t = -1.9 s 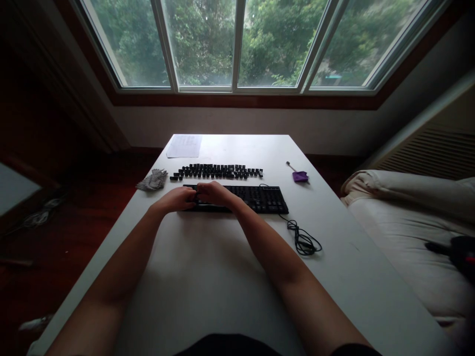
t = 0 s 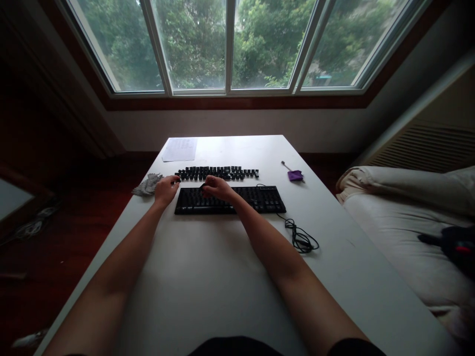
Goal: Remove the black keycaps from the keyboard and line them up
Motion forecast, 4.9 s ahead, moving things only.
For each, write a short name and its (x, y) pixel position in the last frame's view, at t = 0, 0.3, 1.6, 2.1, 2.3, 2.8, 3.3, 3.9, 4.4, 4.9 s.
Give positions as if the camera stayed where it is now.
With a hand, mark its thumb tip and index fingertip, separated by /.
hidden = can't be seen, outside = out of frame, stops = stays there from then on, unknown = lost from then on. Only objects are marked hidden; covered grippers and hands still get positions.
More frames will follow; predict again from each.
keycap puller: (203, 186) (203, 186) (198, 187) (194, 188) (195, 190) (196, 193) (203, 194) (204, 191) (202, 190) (203, 194)
black keycap: hidden hidden hidden hidden hidden hidden (199, 201) (200, 197) (197, 193) (190, 188)
left hand: (178, 183)/(179, 179) (181, 182)/(183, 179) (190, 196)/(193, 193) (190, 197)/(193, 192) (191, 195)/(193, 191) (191, 196)/(194, 191) (197, 205)/(200, 200) (196, 200)/(199, 197) (194, 196)/(198, 194) (188, 191)/(191, 187)
right hand: (202, 189)/(206, 186) (203, 190)/(207, 187) (199, 190)/(200, 190) (195, 195)/(196, 194) (197, 193)/(197, 192) (201, 198)/(199, 197) (204, 200)/(206, 197) (203, 195)/(208, 191) stops

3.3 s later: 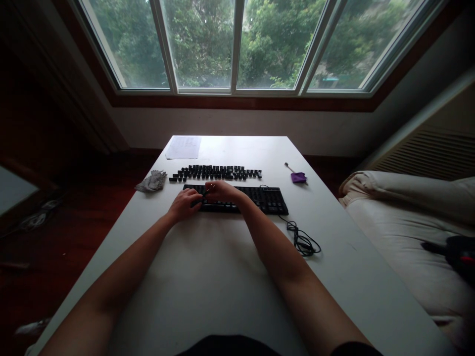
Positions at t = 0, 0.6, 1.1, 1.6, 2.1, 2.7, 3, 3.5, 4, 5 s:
keycap puller: (206, 192) (208, 189) (206, 188) (206, 192) (206, 190) (205, 190) (206, 190) (210, 179) (202, 187) (210, 195)
black keycap: (203, 199) (204, 195) (201, 191) (194, 186) (186, 180) (187, 178) (186, 179) (183, 179) stops
left hand: (200, 203)/(203, 198) (200, 198)/(202, 195) (197, 194)/(202, 192) (191, 189)/(194, 184) (187, 181)/(189, 178) (189, 180)/(191, 177) (189, 180)/(190, 177) (193, 184)/(195, 184) (199, 193)/(201, 191) (198, 194)/(201, 192)
right hand: (207, 199)/(209, 195) (207, 194)/(212, 189) (205, 193)/(211, 188) (205, 194)/(210, 190) (205, 194)/(210, 191) (205, 194)/(210, 191) (206, 194)/(209, 190) (209, 178)/(209, 179) (204, 187)/(206, 189) (210, 197)/(211, 197)

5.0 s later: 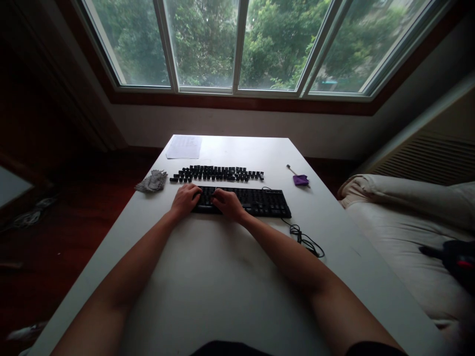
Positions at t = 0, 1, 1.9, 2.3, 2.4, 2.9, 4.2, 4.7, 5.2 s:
keycap puller: (212, 197) (216, 194) (217, 196) (218, 194) (218, 194) (218, 193) (212, 192) (216, 195) (224, 192)
black keycap: (209, 202) (212, 196) (191, 180) (192, 178) (192, 178) (190, 179) (187, 180) stops
left hand: (199, 195)/(202, 193) (209, 198)/(213, 195) (192, 181)/(194, 178) (194, 180)/(196, 178) (194, 180)/(196, 178) (194, 181)/(196, 178) (207, 192)/(210, 192) (206, 192)/(208, 191) (209, 196)/(212, 193)
right hand: (213, 199)/(213, 199) (218, 194)/(219, 194) (219, 193)/(221, 193) (219, 193)/(221, 193) (219, 193)/(221, 193) (219, 191)/(221, 192) (213, 195)/(212, 196) (218, 200)/(217, 199) (224, 195)/(227, 193)

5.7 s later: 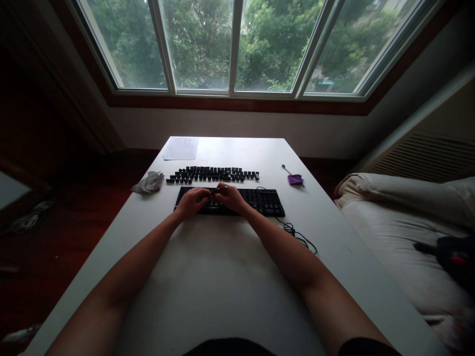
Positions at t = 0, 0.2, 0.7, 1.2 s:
black keycap: (210, 196) (209, 196) (193, 183) (190, 178)
left hand: (206, 199)/(210, 194) (207, 197)/(211, 194) (195, 184)/(193, 181) (192, 179)/(194, 174)

